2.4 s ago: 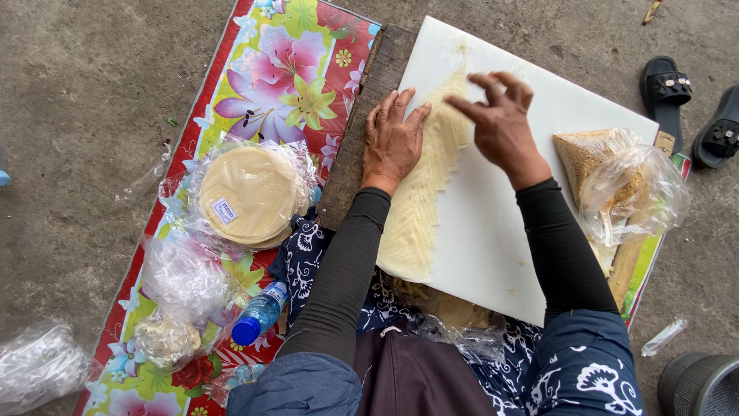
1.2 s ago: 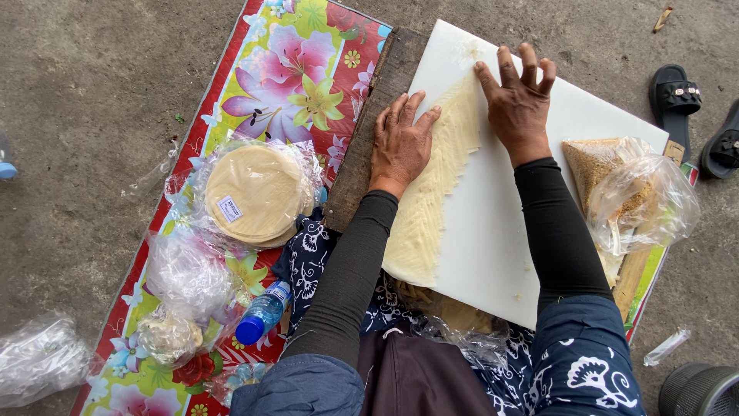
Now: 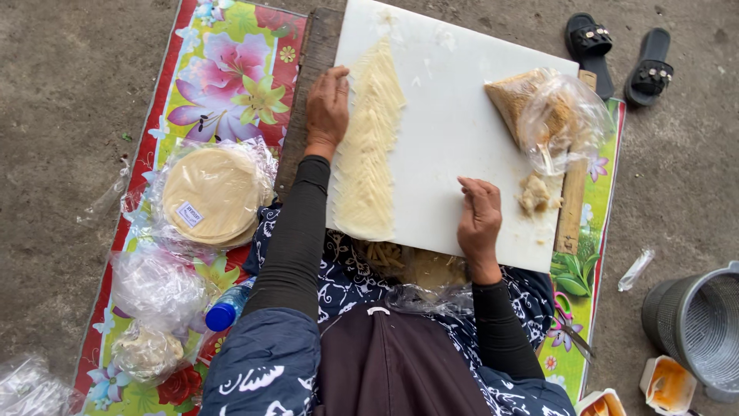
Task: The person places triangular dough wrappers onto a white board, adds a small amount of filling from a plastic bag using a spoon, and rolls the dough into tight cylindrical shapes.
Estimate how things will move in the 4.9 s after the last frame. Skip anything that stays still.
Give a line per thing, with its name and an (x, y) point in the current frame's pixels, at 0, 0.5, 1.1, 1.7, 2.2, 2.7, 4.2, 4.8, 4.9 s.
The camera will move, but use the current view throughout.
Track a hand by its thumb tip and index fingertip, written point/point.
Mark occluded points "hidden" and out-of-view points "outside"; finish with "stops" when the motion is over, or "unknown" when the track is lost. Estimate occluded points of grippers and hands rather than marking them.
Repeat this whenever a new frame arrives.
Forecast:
triangular dough wrapper: (365, 217) (365, 217) (365, 217) (361, 195) (364, 194) (368, 187) (443, 194) stops
small wooden spoon: hidden hidden hidden hidden hidden hidden (556, 150) (565, 131) (570, 130)
left hand: (342, 79)/(345, 72) (337, 90)/(337, 81) (360, 223)/(352, 201) (335, 209)/(338, 193) (354, 210)/(345, 187) (359, 218)/(352, 205) (426, 200)/(431, 189) stops
right hand: (469, 192)/(461, 178) (464, 188)/(463, 172) (452, 187)/(457, 171) (362, 222)/(360, 202) (374, 202)/(380, 175) (384, 191)/(389, 171) (550, 168)/(576, 149) (571, 137)/(575, 132) (584, 136)/(583, 134)

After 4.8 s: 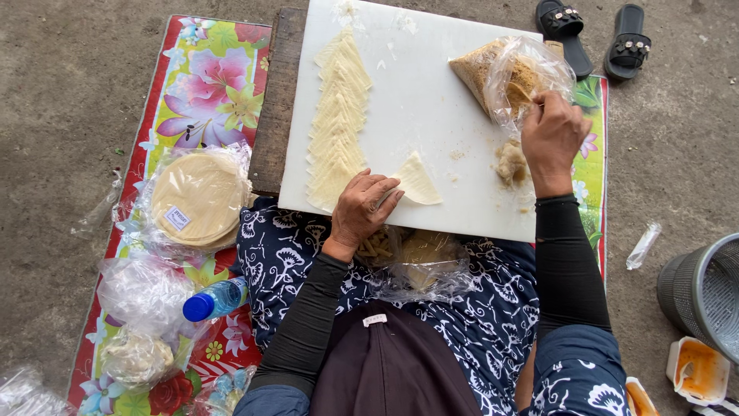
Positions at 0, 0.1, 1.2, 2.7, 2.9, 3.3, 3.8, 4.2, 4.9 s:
small wooden spoon: (525, 102) (529, 100) (501, 129) (538, 102) (522, 95) (513, 99) stops
left hand: (400, 192)/(397, 181) (398, 190)/(395, 180) (385, 191)/(393, 181) (387, 185)/(394, 169) (389, 184)/(394, 165) (391, 188)/(398, 168) (396, 189)/(400, 178) (396, 188)/(402, 180) (401, 191)/(405, 183)
right hand: (534, 106)/(536, 101) (546, 103)/(544, 101) (528, 144)/(526, 138) (558, 122)/(556, 115) (540, 109)/(540, 94) (460, 185)/(463, 163) (431, 195)/(432, 186) (429, 186)/(429, 171) (414, 190)/(416, 181)

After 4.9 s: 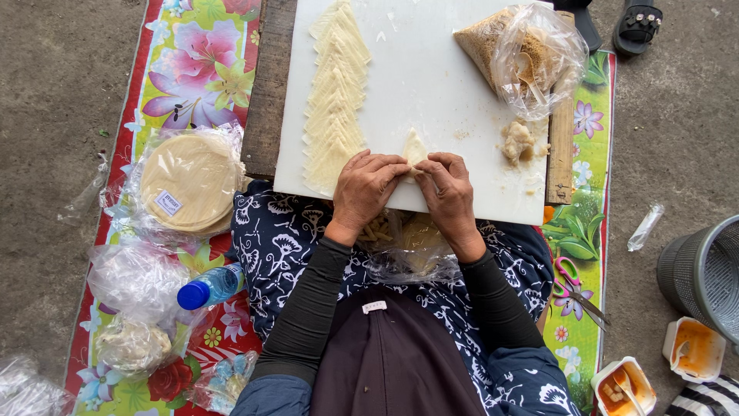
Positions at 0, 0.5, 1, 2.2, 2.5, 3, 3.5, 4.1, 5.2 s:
triangular dough wrapper: (415, 153) (415, 151) (411, 151) (413, 148) (413, 145) (412, 145) (413, 143) (410, 142) (402, 120)
left hand: (402, 176)/(406, 167) (404, 175)/(406, 164) (406, 178)/(405, 166) (408, 160)/(402, 155) (410, 156)/(402, 149) (408, 163)/(403, 157) (409, 157)/(400, 152) (408, 149)/(400, 145) (388, 129)/(395, 106)
right hand: (416, 174)/(418, 165) (413, 183)/(413, 168) (416, 183)/(411, 168) (420, 165)/(421, 158) (422, 164)/(416, 159) (413, 164)/(415, 158) (412, 161)/(418, 156) (411, 152)/(415, 148) (393, 135)/(411, 95)

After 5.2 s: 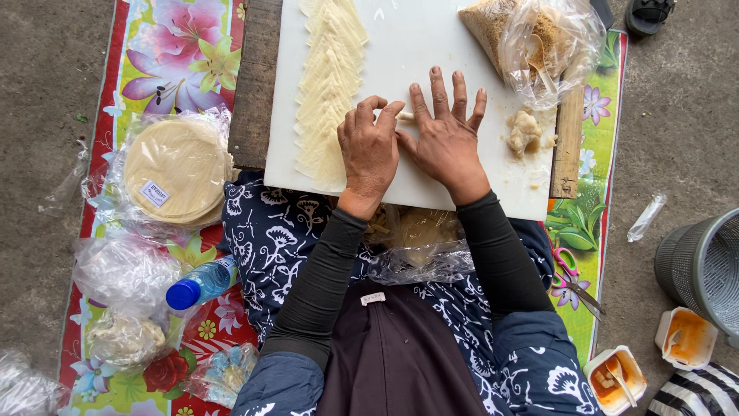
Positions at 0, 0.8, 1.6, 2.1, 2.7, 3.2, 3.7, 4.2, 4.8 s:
clear plastic bag of cut dough wrappers: (421, 242) (421, 242) (421, 242) (429, 255) (434, 261) (371, 289) (157, 159) (228, 189) (230, 190)
left hand: (390, 126)/(398, 102) (326, 212)/(316, 197) (321, 189)/(311, 186) (397, 288)/(394, 260) (440, 303)/(454, 282) (358, 297)/(357, 276) (177, 196)/(173, 174) (261, 231)/(203, 200) (324, 210)/(319, 180)
right hand: (395, 132)/(415, 87) (415, 121)/(415, 95) (374, 222)/(370, 206) (442, 291)/(440, 253) (442, 319)/(456, 296) (461, 315)/(472, 294) (453, 290)/(466, 265) (431, 279)/(434, 254) (347, 212)/(340, 191)

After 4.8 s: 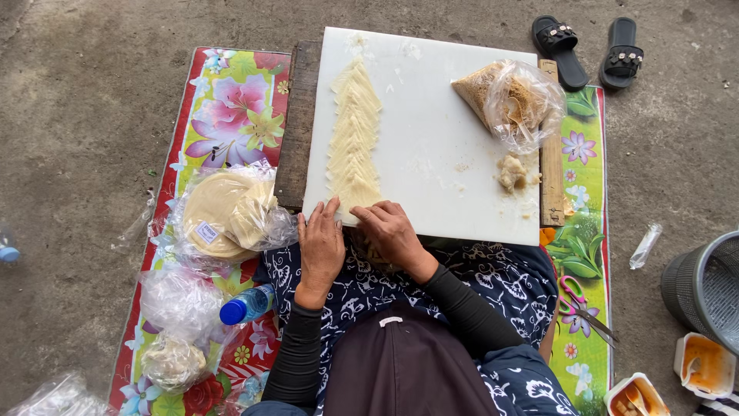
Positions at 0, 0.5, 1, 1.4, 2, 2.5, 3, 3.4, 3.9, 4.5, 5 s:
triangular dough wrapper: (357, 201) (360, 196) (362, 200) (362, 200) (362, 200) (362, 200) (355, 203) (390, 185) (421, 181) (420, 196) (419, 198)
clear container of rolled dough sticks: (372, 250) (372, 250) (390, 242) (407, 244) (413, 244) (400, 239) (405, 242) stops
left hand: (340, 223)/(336, 198) (391, 266)/(389, 253) (377, 260)/(382, 242) (384, 263)/(387, 256) (397, 247)/(392, 225) (386, 241)/(383, 231) (341, 219)/(331, 198) (343, 211)/(337, 196) (399, 195)/(395, 181) (399, 196)/(397, 190) (402, 198)/(397, 193)
right hand: (360, 223)/(353, 204) (375, 200)/(378, 185) (403, 261)/(392, 242) (437, 248)/(433, 231) (430, 251)/(433, 230) (414, 246)/(411, 234) (358, 214)/(349, 194) (402, 176)/(407, 163) (417, 191)/(416, 173) (521, 141)/(533, 132) (524, 124)/(532, 122)

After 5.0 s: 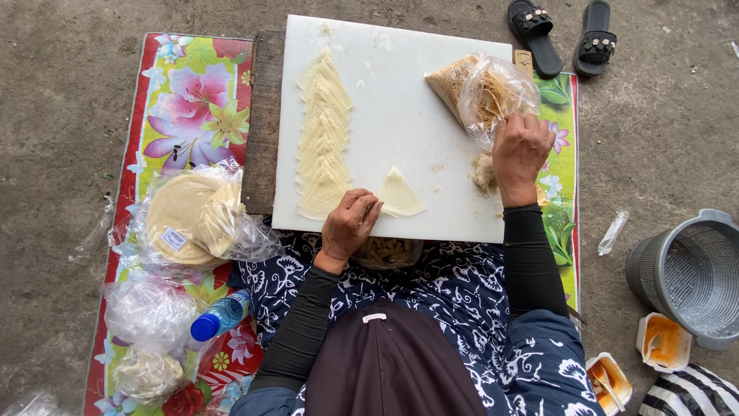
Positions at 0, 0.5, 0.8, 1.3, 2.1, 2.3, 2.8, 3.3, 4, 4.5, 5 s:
small wooden spoon: (497, 110) (502, 107) (503, 123) (411, 194) (404, 191) (421, 181) (502, 118) (491, 124) stops
left hand: (380, 204)/(375, 200) (374, 200)/(370, 195) (372, 198)/(367, 193) (372, 199)/(367, 193) (365, 197)/(364, 188) (364, 198)/(364, 189) (377, 201)/(370, 186) (380, 203)/(377, 197) stops
right hand: (504, 121)/(512, 119) (518, 121)/(518, 125) (522, 139)/(519, 141) (437, 199)/(437, 197) (430, 197)/(430, 195) (447, 193)/(447, 188) (515, 129)/(520, 119) (421, 217)/(426, 204) (414, 205)/(411, 195) (410, 199)/(403, 185) (397, 200)/(393, 193)

